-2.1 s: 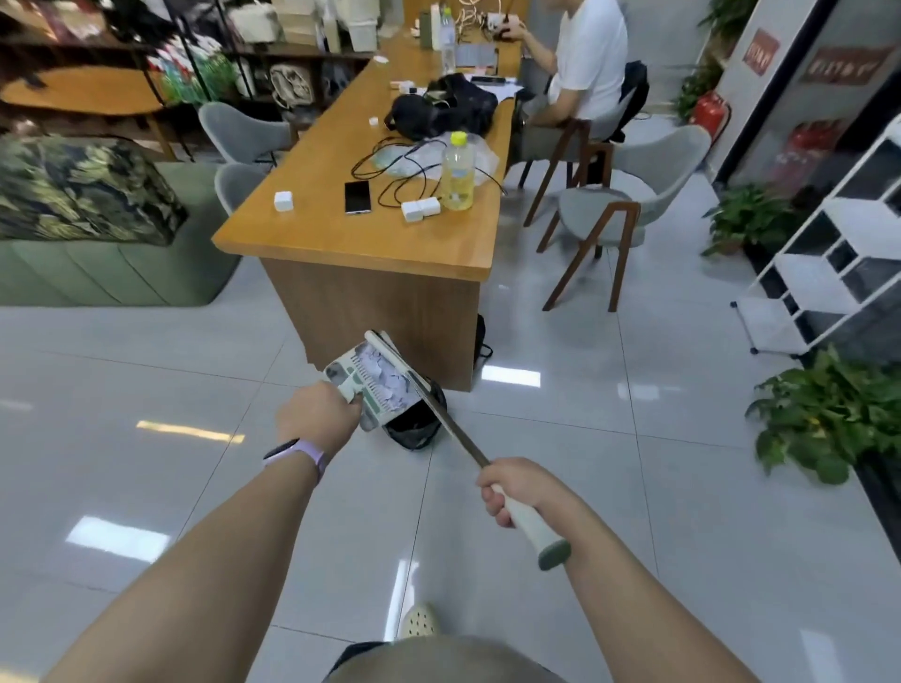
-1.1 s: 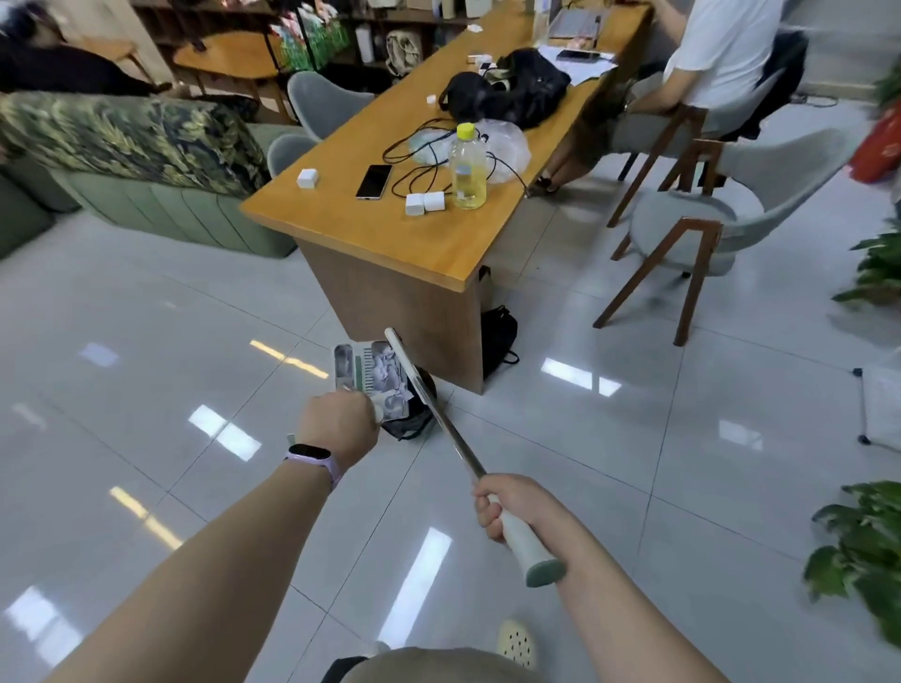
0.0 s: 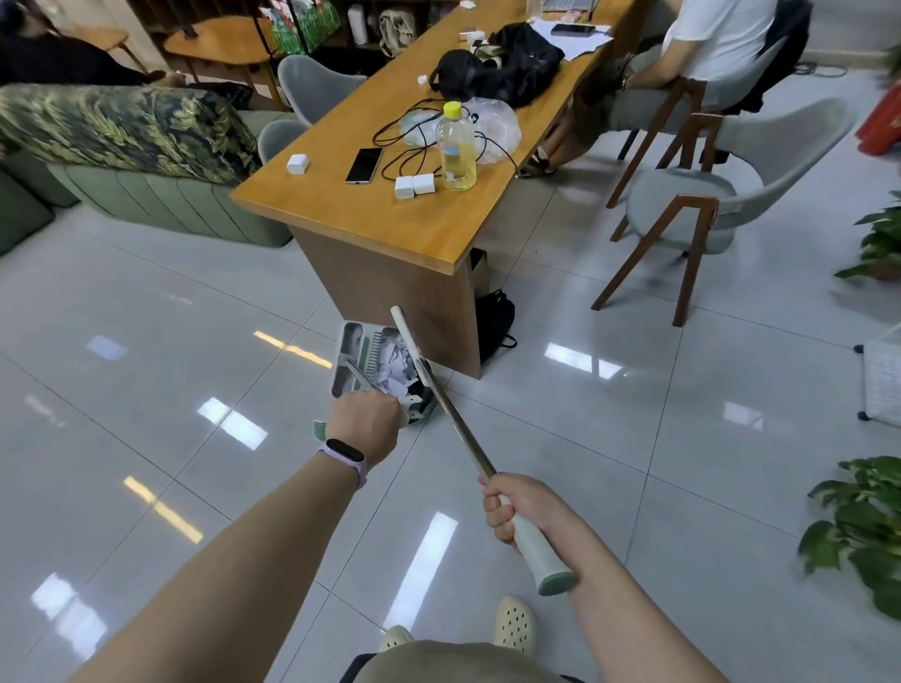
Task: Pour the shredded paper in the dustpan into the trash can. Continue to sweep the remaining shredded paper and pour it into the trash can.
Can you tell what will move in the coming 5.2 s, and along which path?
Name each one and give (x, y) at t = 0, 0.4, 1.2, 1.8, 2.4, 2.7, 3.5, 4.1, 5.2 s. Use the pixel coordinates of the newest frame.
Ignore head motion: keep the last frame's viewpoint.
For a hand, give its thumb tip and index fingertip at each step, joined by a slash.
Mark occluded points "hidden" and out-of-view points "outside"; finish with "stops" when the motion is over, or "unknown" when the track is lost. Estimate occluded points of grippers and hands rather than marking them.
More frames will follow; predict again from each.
long-handled white dustpan: (366, 362) (357, 358) (341, 349) (354, 340) (380, 343) (382, 345) (83, 534) outside hidden
broom with white and green grip: (459, 423) (450, 418) (437, 412) (446, 411) (471, 423) (472, 423) (194, 527) outside hidden
batch of white shredded paper: (396, 368) (388, 368) (373, 360) (408, 385) (400, 388) (400, 388) (400, 388) hidden hidden
left hand: (380, 415)/(377, 424) (370, 408)/(367, 416) (360, 400)/(356, 411) (367, 395)/(364, 408) (369, 426)/(372, 439) (378, 432)/(368, 441) (74, 577)/(50, 620) outside unknown
right hand: (484, 495)/(486, 486) (476, 491)/(474, 479) (463, 483)/(457, 471) (466, 483)/(466, 472) (486, 497)/(485, 485) (492, 501)/(490, 488) (244, 582)/(244, 572) outside unknown

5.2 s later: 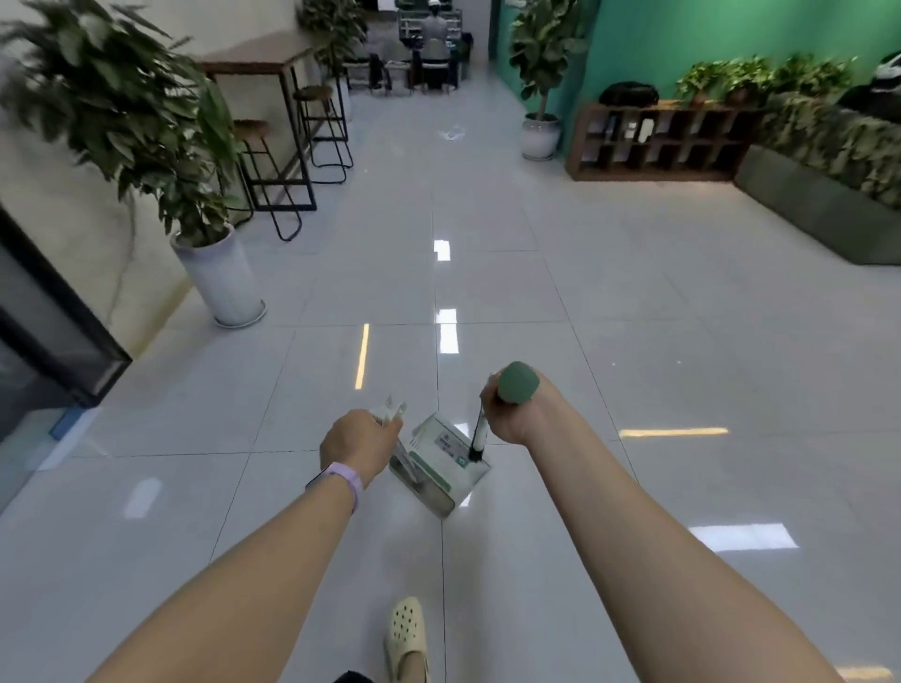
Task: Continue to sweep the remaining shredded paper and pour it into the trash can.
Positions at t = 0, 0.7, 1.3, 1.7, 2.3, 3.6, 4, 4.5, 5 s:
long-handled white dustpan: (438, 465) (447, 281) (464, 194) (439, 152) (445, 90) outside outside (453, 11) (453, 25)
broom with white and green grip: (483, 423) (479, 239) (478, 167) (454, 133) (453, 74) outside (467, 5) (459, 19) (463, 31)
left hand: (400, 411)/(385, 448) (428, 256)/(422, 273) (443, 178)/(444, 190) (425, 146)/(425, 157) (435, 98)/(432, 105) (456, 7)/(453, 13) (454, 11)/(452, 17) (446, 20)/(445, 25) (447, 30)/(445, 35)
right hand: (493, 385)/(512, 382) (491, 218)/(499, 217) (482, 178)/(485, 173) (462, 153)/(463, 148) (455, 96)/(457, 93) (472, 15)/(473, 11) (468, 23)/(469, 20) (461, 33)/(462, 29) (465, 41)/(465, 38)

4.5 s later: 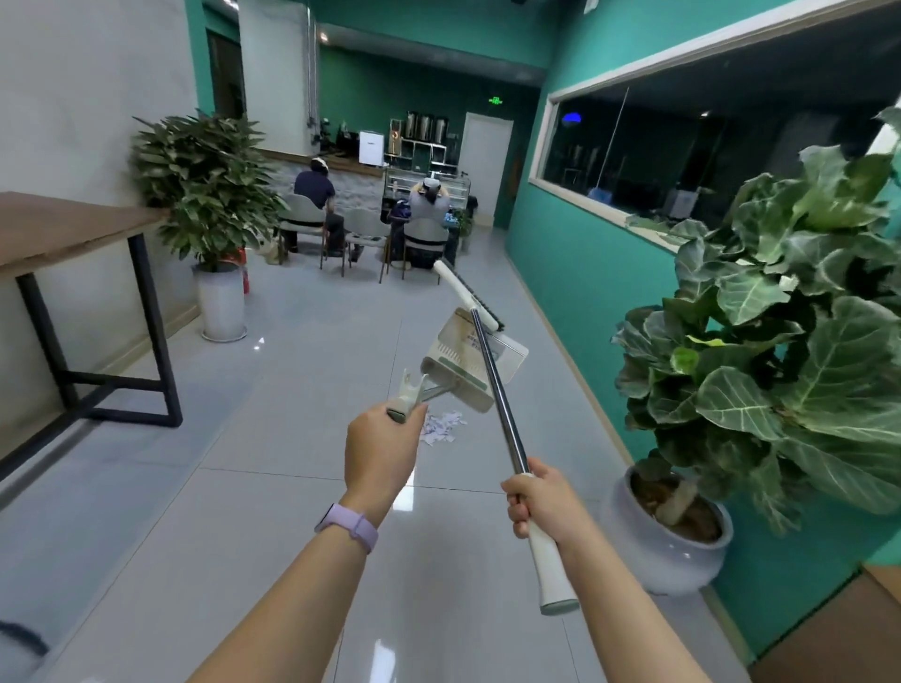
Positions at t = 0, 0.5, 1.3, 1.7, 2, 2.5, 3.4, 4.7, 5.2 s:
long-handled white dustpan: (467, 360) (457, 310) (428, 317) (431, 315) (425, 306) (415, 272) (424, 295) (459, 330) (471, 331)
broom with white and green grip: (500, 401) (491, 333) (470, 308) (475, 299) (468, 290) (462, 287) (466, 304) (455, 315) (483, 324)
left hand: (420, 401)/(408, 438) (430, 324)/(422, 343) (413, 312)/(411, 316) (414, 308)/(412, 310) (411, 302)/(410, 305) (407, 279)/(406, 282) (425, 300)/(432, 306) (470, 335)/(484, 339) (468, 334)/(479, 344)
right hand: (507, 496)/(515, 482) (498, 372)/(500, 363) (473, 324)/(474, 321) (478, 309)/(477, 308) (471, 300)/(469, 298) (463, 295)/(462, 293) (488, 308)/(485, 311) (476, 316)/(476, 319) (500, 318)/(499, 323)

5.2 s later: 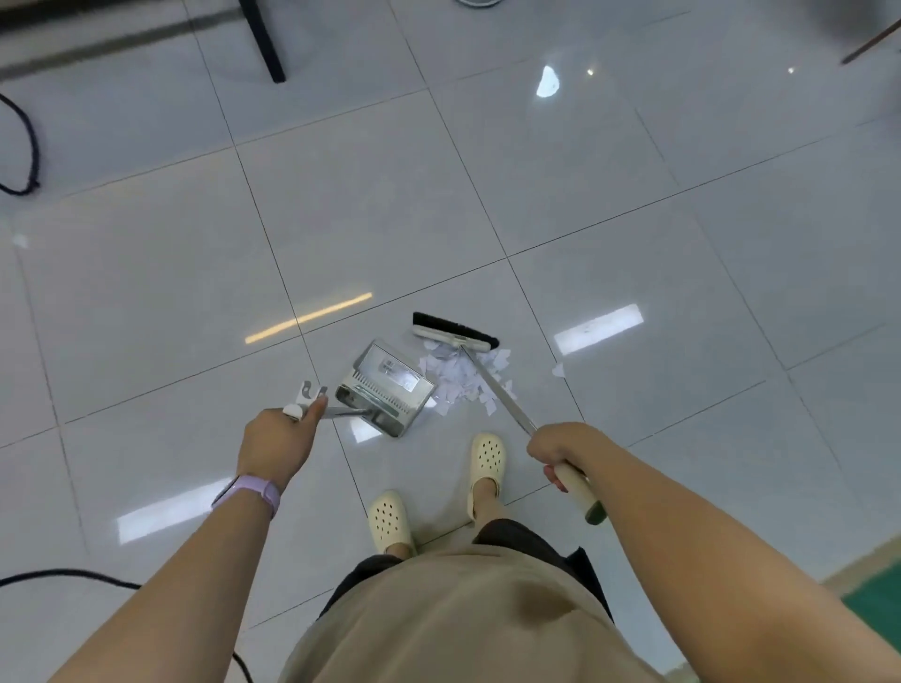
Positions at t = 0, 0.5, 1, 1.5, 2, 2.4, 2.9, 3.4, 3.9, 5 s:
long-handled white dustpan: (384, 390) (344, 438) (360, 432) (380, 410) (356, 422) (346, 428) (361, 445) (361, 445) (346, 456) (273, 424)
broom with white and green grip: (504, 399) (561, 433) (580, 440) (506, 452) (399, 452) (451, 469) (516, 488) (428, 504) (497, 498) (384, 407)
pile of white shredded paper: (462, 376) (462, 376) (462, 376) (462, 376) (372, 412) (356, 422) (376, 443) (373, 443) (362, 451) (279, 413)
left hand: (322, 395)/(303, 441) (258, 406)/(216, 453) (305, 398)/(261, 434) (340, 377)/(290, 405) (308, 376)/(260, 407) (293, 388)/(246, 419) (348, 410)/(299, 419) (333, 389)/(282, 402) (282, 446)/(234, 473) (202, 391)/(184, 431)
right hand: (542, 446)/(554, 440) (571, 486)/(577, 507) (578, 478)/(573, 481) (495, 505)/(489, 507) (405, 499)/(405, 504) (479, 512)/(484, 536) (512, 528)/(505, 529) (447, 553)/(453, 580) (523, 525)/(528, 565) (388, 454)/(387, 453)

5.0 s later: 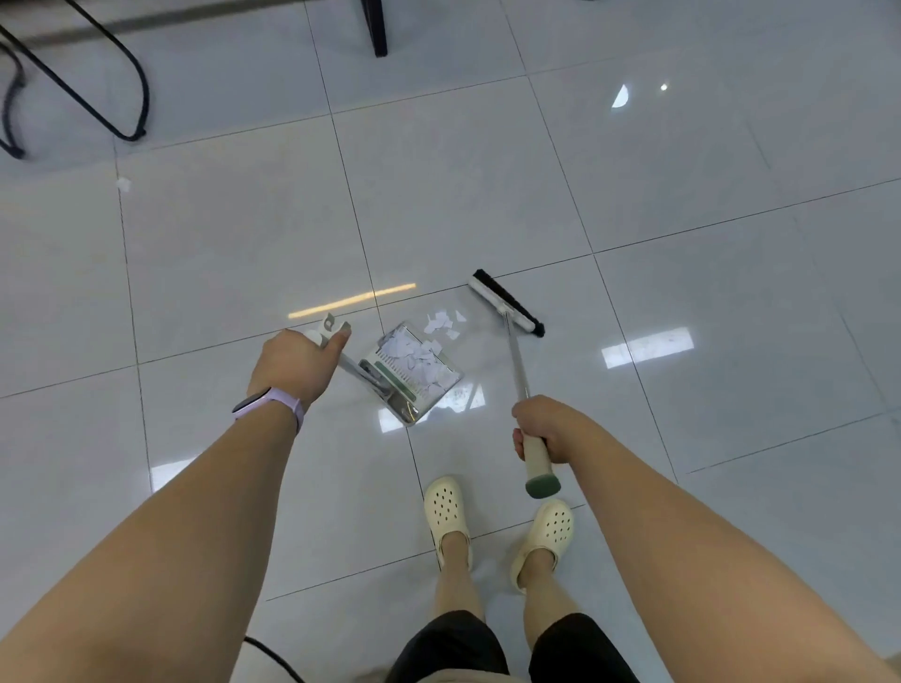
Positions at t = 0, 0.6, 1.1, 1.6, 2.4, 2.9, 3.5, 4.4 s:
long-handled white dustpan: (408, 373) (409, 372) (401, 384) (390, 374) (415, 361) (423, 379) (312, 231) hidden
broom with white and green grip: (520, 373) (511, 419) (579, 441) (556, 347) (584, 378) (612, 333) (406, 180) hidden
pile of white shredded paper: (415, 362) (415, 364) (410, 371) (394, 361) (412, 348) (414, 365) (302, 224) hidden
left hand: (345, 326)/(321, 366) (347, 315)/(321, 356) (338, 347)/(314, 393) (313, 352)/(303, 397) (328, 370)/(321, 421) (430, 430)/(438, 459) (242, 345)/(254, 364) unknown
right hand: (521, 423)/(516, 424) (536, 465)/(558, 482) (601, 496)/(629, 523) (565, 374)/(576, 407) (654, 397)/(694, 412) (683, 371)/(706, 381) (455, 221)/(473, 231) unknown

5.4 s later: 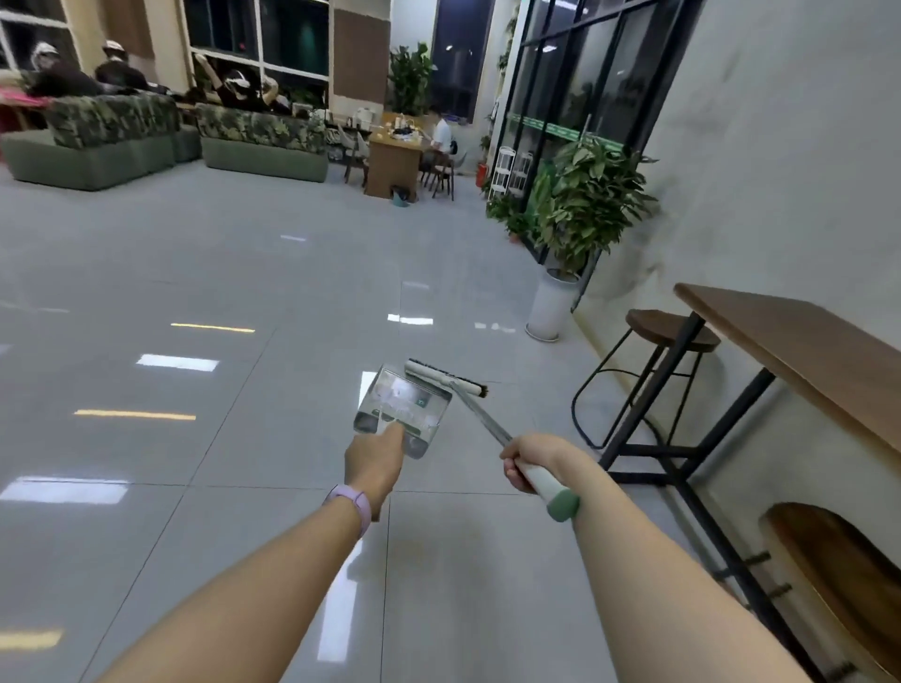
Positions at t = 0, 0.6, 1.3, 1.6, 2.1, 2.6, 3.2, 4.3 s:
long-handled white dustpan: (403, 410) (501, 332) (476, 253) (472, 222) (475, 193) (438, 170) (423, 149) (409, 128)
broom with white and green grip: (489, 421) (539, 343) (515, 264) (502, 231) (493, 196) (457, 173) (440, 148) (421, 131)
pile of white shredded paper: (405, 399) (503, 325) (477, 251) (473, 221) (475, 191) (438, 169) (422, 148) (409, 127)
left hand: (397, 431)/(398, 451) (478, 340)/(477, 355) (472, 258)/(472, 268) (468, 233)/(467, 241) (462, 205)/(464, 208) (430, 181)/(431, 183) (413, 155)/(414, 156) (403, 134)/(403, 135)
right hand: (511, 464)/(511, 462) (545, 365)/(544, 362) (517, 281)/(516, 278) (499, 246)/(498, 244) (494, 206)/(492, 205) (459, 181)/(458, 181) (440, 156)/(440, 155) (422, 137)/(421, 136)

